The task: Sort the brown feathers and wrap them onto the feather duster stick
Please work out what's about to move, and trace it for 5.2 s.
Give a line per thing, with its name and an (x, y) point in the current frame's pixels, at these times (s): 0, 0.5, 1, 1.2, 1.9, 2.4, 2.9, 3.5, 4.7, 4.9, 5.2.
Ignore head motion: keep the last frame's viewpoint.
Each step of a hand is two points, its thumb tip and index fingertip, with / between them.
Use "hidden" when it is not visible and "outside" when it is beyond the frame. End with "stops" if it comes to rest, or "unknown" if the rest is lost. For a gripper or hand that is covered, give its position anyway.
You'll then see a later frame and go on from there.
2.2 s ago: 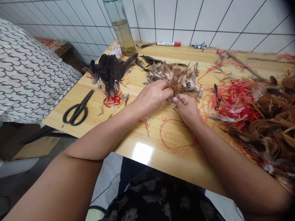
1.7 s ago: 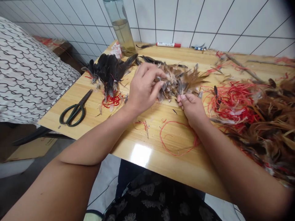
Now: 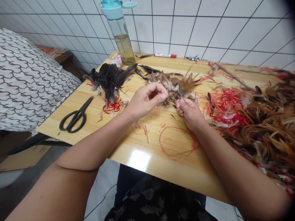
bunch of brown feathers: (187, 87) (174, 93) (180, 90) (188, 87) (188, 88) (189, 86) (188, 87) (186, 88) (188, 87) stops
right hand: (177, 97)/(178, 108) (172, 105)/(173, 112) (174, 101)/(175, 109) (180, 96)/(179, 107) (180, 96)/(178, 107) (179, 96)/(177, 107) (178, 97)/(175, 108) (177, 97)/(173, 107) (175, 96)/(177, 105) (178, 96)/(179, 104) (178, 95)/(179, 104)

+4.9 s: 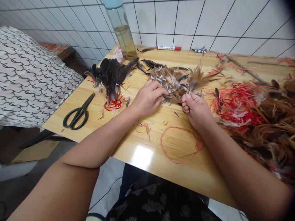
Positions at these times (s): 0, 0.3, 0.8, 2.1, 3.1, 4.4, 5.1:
bunch of brown feathers: (196, 81) (196, 82) (183, 88) (185, 86) (182, 88) (181, 90) (190, 85)
left hand: (163, 97)/(167, 96) (168, 97)/(170, 99) (177, 97)/(168, 97) (169, 90)/(164, 88) (171, 91)/(171, 89) (172, 97)/(170, 96) (158, 98)/(163, 100)
right hand: (182, 92)/(184, 101) (183, 91)/(183, 101) (176, 99)/(179, 109) (176, 97)/(176, 105) (169, 104)/(173, 109) (171, 102)/(174, 111) (177, 98)/(180, 106)

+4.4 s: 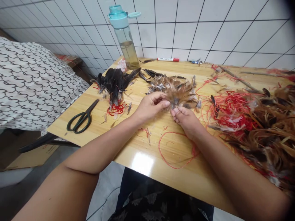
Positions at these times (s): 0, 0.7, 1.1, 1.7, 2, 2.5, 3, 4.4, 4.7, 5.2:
bunch of brown feathers: (179, 96) (186, 93) (184, 95) (178, 98) (173, 100) (185, 94) (184, 93) (180, 96) (179, 97) (176, 96)
left hand: (170, 102)/(168, 102) (157, 104)/(162, 105) (161, 102)/(163, 103) (166, 108)/(166, 110) (168, 109)/(165, 111) (162, 98)/(163, 95) (167, 108)/(170, 106) (168, 108)/(164, 111) stops
right hand: (170, 107)/(173, 116) (175, 104)/(178, 111) (174, 104)/(174, 113) (171, 107)/(169, 115) (166, 112)/(166, 117) (175, 105)/(178, 111) (174, 105)/(177, 111) (175, 106)/(175, 115) (173, 109)/(173, 116) (168, 108)/(172, 115)

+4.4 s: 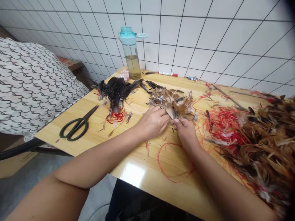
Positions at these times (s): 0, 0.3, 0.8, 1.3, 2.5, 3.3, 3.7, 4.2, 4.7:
bunch of brown feathers: (179, 108) (178, 109) (176, 109) (181, 107) (176, 110) (175, 115) (172, 110) (185, 108) (188, 106)
left hand: (168, 119)/(164, 122) (169, 120)/(164, 121) (169, 119)/(165, 120) (167, 116)/(167, 118) (176, 121)/(170, 124) (175, 129)/(169, 131) (176, 125)/(167, 129) (162, 112)/(163, 110) (155, 110)/(159, 111)
right hand: (174, 118)/(174, 126) (172, 120)/(172, 126) (168, 120)/(171, 126) (171, 115)/(172, 121) (168, 121)/(169, 128) (165, 129)/(166, 136) (166, 126)/(163, 131) (173, 118)/(174, 125) (179, 116)/(178, 123)

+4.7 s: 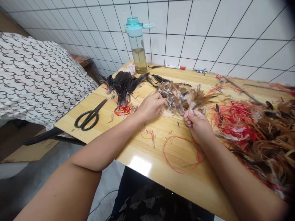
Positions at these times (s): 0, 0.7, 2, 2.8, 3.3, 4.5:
bunch of brown feathers: (197, 99) (194, 100) (191, 101) (189, 102) (183, 104) (190, 101)
left hand: (162, 104)/(166, 105) (165, 101)/(165, 102) (150, 105)/(151, 107) (171, 109)/(165, 108) (182, 116)/(175, 114) (150, 105)/(151, 106)
right hand: (186, 109)/(185, 117) (184, 109)/(183, 117) (180, 111)/(180, 120) (179, 112)/(177, 119) (174, 117)/(175, 123) (180, 111)/(180, 118)

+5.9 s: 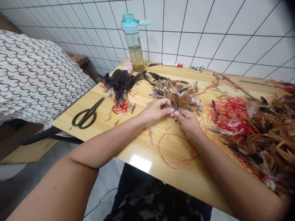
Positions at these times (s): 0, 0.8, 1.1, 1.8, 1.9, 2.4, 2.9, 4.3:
bunch of brown feathers: (180, 100) (188, 97) (188, 97) (180, 99) (180, 99) (189, 96) (188, 96) (178, 102)
left hand: (177, 111)/(172, 109) (154, 99)/(157, 101) (159, 97)/(156, 97) (176, 110)/(170, 108) (176, 109)/(170, 107) (169, 108)/(170, 105) (178, 113)/(180, 106) (165, 111)/(166, 114)
right hand: (172, 111)/(172, 116) (177, 107)/(177, 113) (177, 107)/(177, 114) (173, 110)/(171, 116) (172, 110)/(171, 116) (179, 107)/(180, 112) (177, 108)/(179, 113) (173, 112)/(177, 120)

